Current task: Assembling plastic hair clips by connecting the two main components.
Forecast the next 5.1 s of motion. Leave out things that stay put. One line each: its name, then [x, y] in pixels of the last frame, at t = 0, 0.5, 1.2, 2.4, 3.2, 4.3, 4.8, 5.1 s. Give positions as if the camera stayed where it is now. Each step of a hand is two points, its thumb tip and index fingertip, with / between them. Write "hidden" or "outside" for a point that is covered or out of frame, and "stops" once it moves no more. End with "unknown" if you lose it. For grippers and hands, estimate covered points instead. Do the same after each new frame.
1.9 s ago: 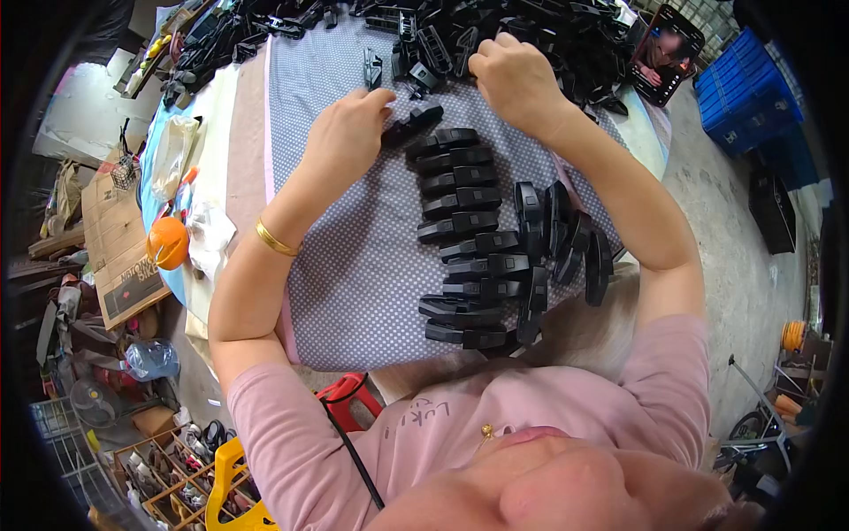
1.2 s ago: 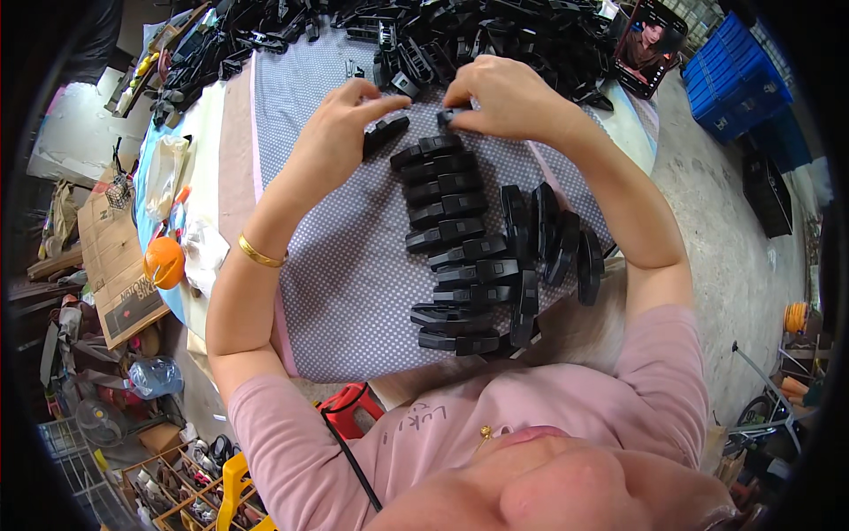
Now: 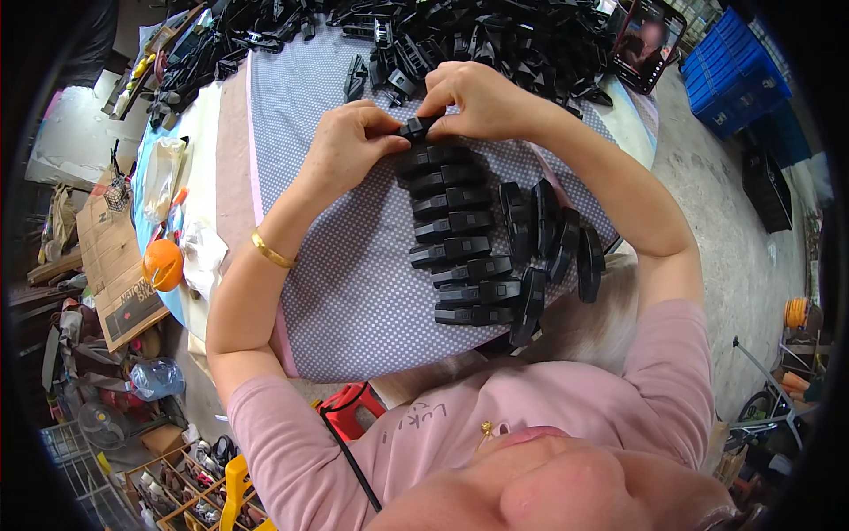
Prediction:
black hair clip body: [411, 130] [469, 179] stops
black hair clip body: [356, 77] [352, 76] [359, 112] [399, 134] [410, 136] [460, 163] stops
black hair clip lever: hidden hidden [419, 77] [418, 114] [428, 125] hidden hidden hidden
black hair clip lever: hidden hidden hidden hidden hidden [416, 94] [438, 112] [420, 121]
left hand: [397, 141]/[393, 127] [386, 112]/[378, 96] [365, 131]/[347, 102] [410, 145]/[406, 121] [404, 145]/[398, 132] [397, 141]/[387, 122] [386, 151]/[370, 133] [388, 150]/[380, 133]
right hand: [437, 129]/[427, 113] [413, 99]/[397, 76] [436, 80]/[412, 60] [430, 133]/[408, 115] [430, 135]/[419, 118] [424, 101]/[411, 81] [436, 121]/[422, 100] [429, 126]/[413, 107]

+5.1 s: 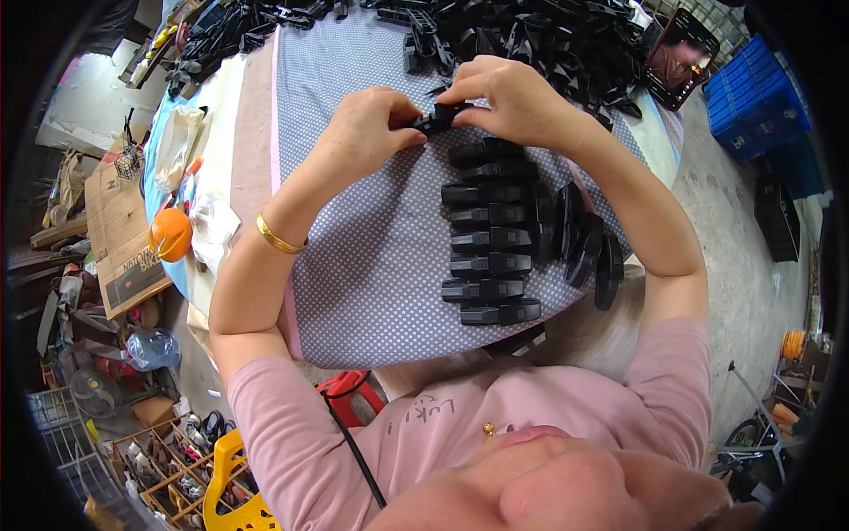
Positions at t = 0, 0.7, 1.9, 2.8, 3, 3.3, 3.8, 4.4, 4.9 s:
black hair clip body: [432, 121] [468, 141] [458, 147] stops
black hair clip body: hidden hidden [434, 112] [417, 123] [417, 117] [447, 116] [446, 115] [455, 115] [452, 117]
black hair clip lever: hidden hidden hidden [477, 99] [474, 99] [468, 81] [462, 103] [481, 99] [468, 111]
left hand: [418, 136]/[411, 119] [440, 151]/[435, 139] [426, 120]/[422, 104] [402, 116]/[409, 105] [403, 119]/[412, 99] [439, 125]/[435, 104] [433, 125]/[424, 110] [436, 127]/[426, 113] [441, 129]/[432, 116]
right hand: [462, 116]/[448, 96] [445, 102]/[440, 92] [508, 64]/[504, 41] [480, 99]/[464, 87] [481, 103]/[459, 88] [477, 92]/[466, 71] [469, 107]/[459, 89] [492, 106]/[488, 90] [474, 117]/[472, 104]

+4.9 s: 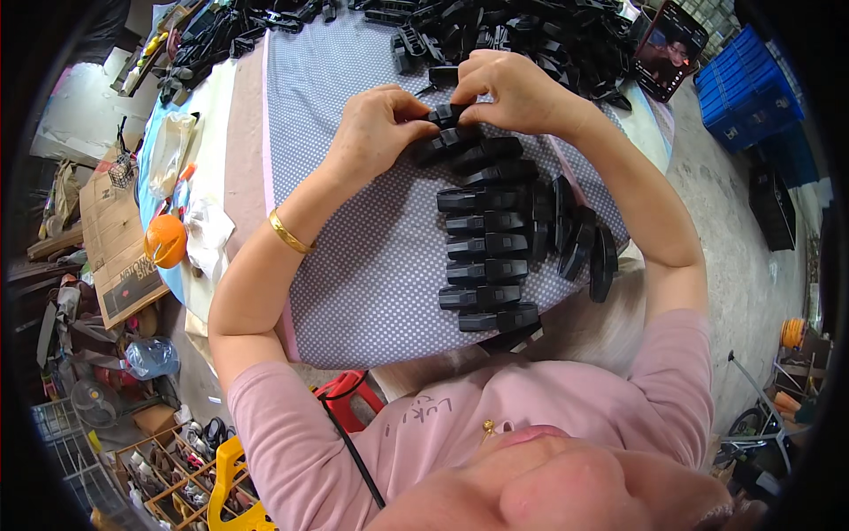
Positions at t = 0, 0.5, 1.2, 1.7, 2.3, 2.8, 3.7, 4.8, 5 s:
black hair clip body: [442, 117] [458, 146] [458, 146] [458, 146] hidden hidden hidden hidden hidden
black hair clip body: [444, 77] [429, 89] [443, 124] [440, 116] [463, 132] [463, 139] hidden hidden hidden
black hair clip body: hidden hidden hidden hidden [501, 43] [425, 86] [403, 99] [438, 127] [452, 127]
left hand: [431, 129]/[422, 116] [425, 93]/[417, 70] [432, 135]/[427, 121] [424, 128]/[415, 114] [438, 145]/[438, 131] [426, 98]/[425, 60] [416, 109]/[406, 87] [424, 131]/[415, 118] [432, 107]/[422, 85]
right hand: [464, 116]/[461, 103] [457, 98]/[447, 82] [466, 86]/[447, 80] [474, 110]/[458, 89] [477, 56]/[489, 28] [450, 83]/[437, 54] [446, 96]/[435, 86] [455, 111]/[455, 92] [514, 63]/[532, 49]

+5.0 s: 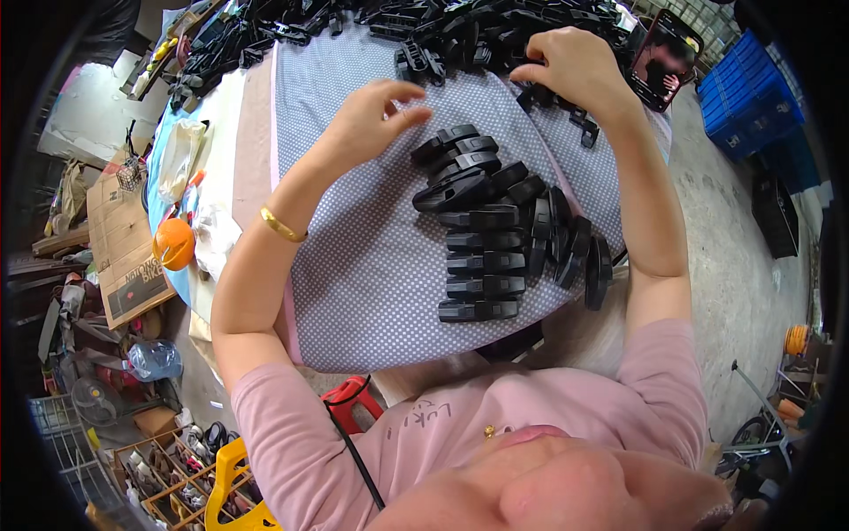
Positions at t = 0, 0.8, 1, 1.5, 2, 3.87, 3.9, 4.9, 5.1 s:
black hair clip body: [403, 65] [421, 120] [428, 129] [428, 127] [429, 124] [448, 130] stops
black hair clip body: [417, 57] [417, 57] [417, 57] [417, 57] [417, 57] [420, 99] [421, 101] [408, 138] [404, 132]
black hair clip lever: hidden hidden hidden hidden hidden [468, 63] [468, 62] [463, 65] [462, 80]
left hand: [432, 120]/[422, 99] [412, 140]/[411, 97] [418, 144]/[426, 108] [426, 139]/[420, 120] [425, 135]/[424, 118] [413, 111]/[417, 82] [413, 112]/[416, 84] [402, 125]/[407, 110] [389, 120]/[406, 100]
right hand: [510, 76]/[527, 62] [475, 115]/[470, 88] [479, 112]/[470, 90] [494, 117]/[471, 100] [490, 102]/[474, 91] [481, 67]/[482, 49] [478, 67]/[480, 50] [449, 78]/[455, 58] [462, 91]/[463, 80]

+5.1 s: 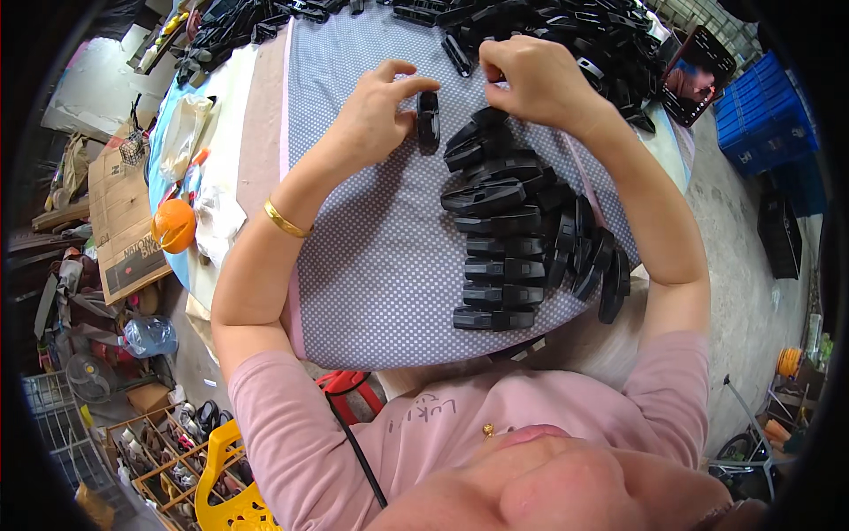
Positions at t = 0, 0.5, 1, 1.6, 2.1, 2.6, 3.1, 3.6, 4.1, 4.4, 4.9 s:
black hair clip body: [427, 121] [400, 110] [450, 103] [461, 97] [490, 127] [472, 122] [472, 122] hidden hidden hidden hidden
black hair clip body: [455, 54] [455, 54] [455, 54] [455, 54] [455, 54] [425, 55] [421, 92] [441, 102] [447, 98] [448, 108] hidden
black hair clip lever: [492, 72] [474, 84] [472, 90] [487, 87] hidden hidden hidden hidden hidden hidden hidden
black hair clip lever: hidden hidden hidden hidden hidden hidden [464, 92] [481, 84] [467, 92] [460, 102] hidden
left hand: [411, 107]/[431, 87] [376, 112]/[377, 95] [430, 117]/[424, 102] [435, 106]/[429, 90] [459, 131]/[456, 117] [442, 76]/[422, 55] [430, 96]/[423, 72] [426, 108]/[424, 92] [425, 104]/[419, 90] [434, 114]/[431, 101] [410, 13]/outside
right hand: [492, 84]/[493, 73] [487, 88]/[478, 68] [481, 83]/[464, 74] [495, 92]/[489, 75] [483, 92]/[483, 76] [493, 61]/[493, 54] [472, 90]/[460, 63] [481, 96]/[476, 76] [474, 100]/[472, 87] [465, 102]/[464, 87] [482, 98]/[477, 70]

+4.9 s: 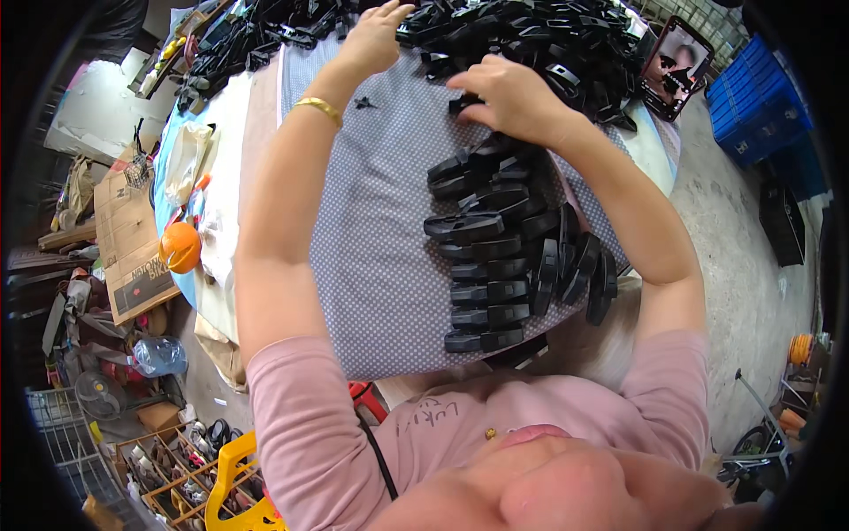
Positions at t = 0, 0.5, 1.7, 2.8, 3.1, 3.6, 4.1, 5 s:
black hair clip body: hidden [397, 83] [436, 131] [452, 151] [452, 151] [452, 151] hidden hidden
black hair clip body: hidden [397, 51] [397, 51] [447, 122] [413, 119] [434, 118] [454, 145] [444, 140]
black hair clip lever: [464, 104] [447, 138] [451, 125] hidden hidden hidden hidden hidden
black hair clip lever: hidden hidden hidden [478, 111] [470, 104] [461, 107] hidden hidden
left hand: [393, 35]/[409, 7] [399, 88]/[398, 66] [425, 141]/[419, 125] [433, 141]/[437, 128] [401, 113]/[418, 103] [417, 132]/[411, 117] [423, 132]/[424, 122] [398, 99]/[401, 93]
right hand: [463, 114]/[457, 87] [446, 148]/[436, 131] [455, 133]/[446, 117] [472, 115]/[464, 94] [474, 115]/[473, 98] [467, 107]/[463, 89] [452, 118]/[451, 108] [449, 104]/[433, 81]

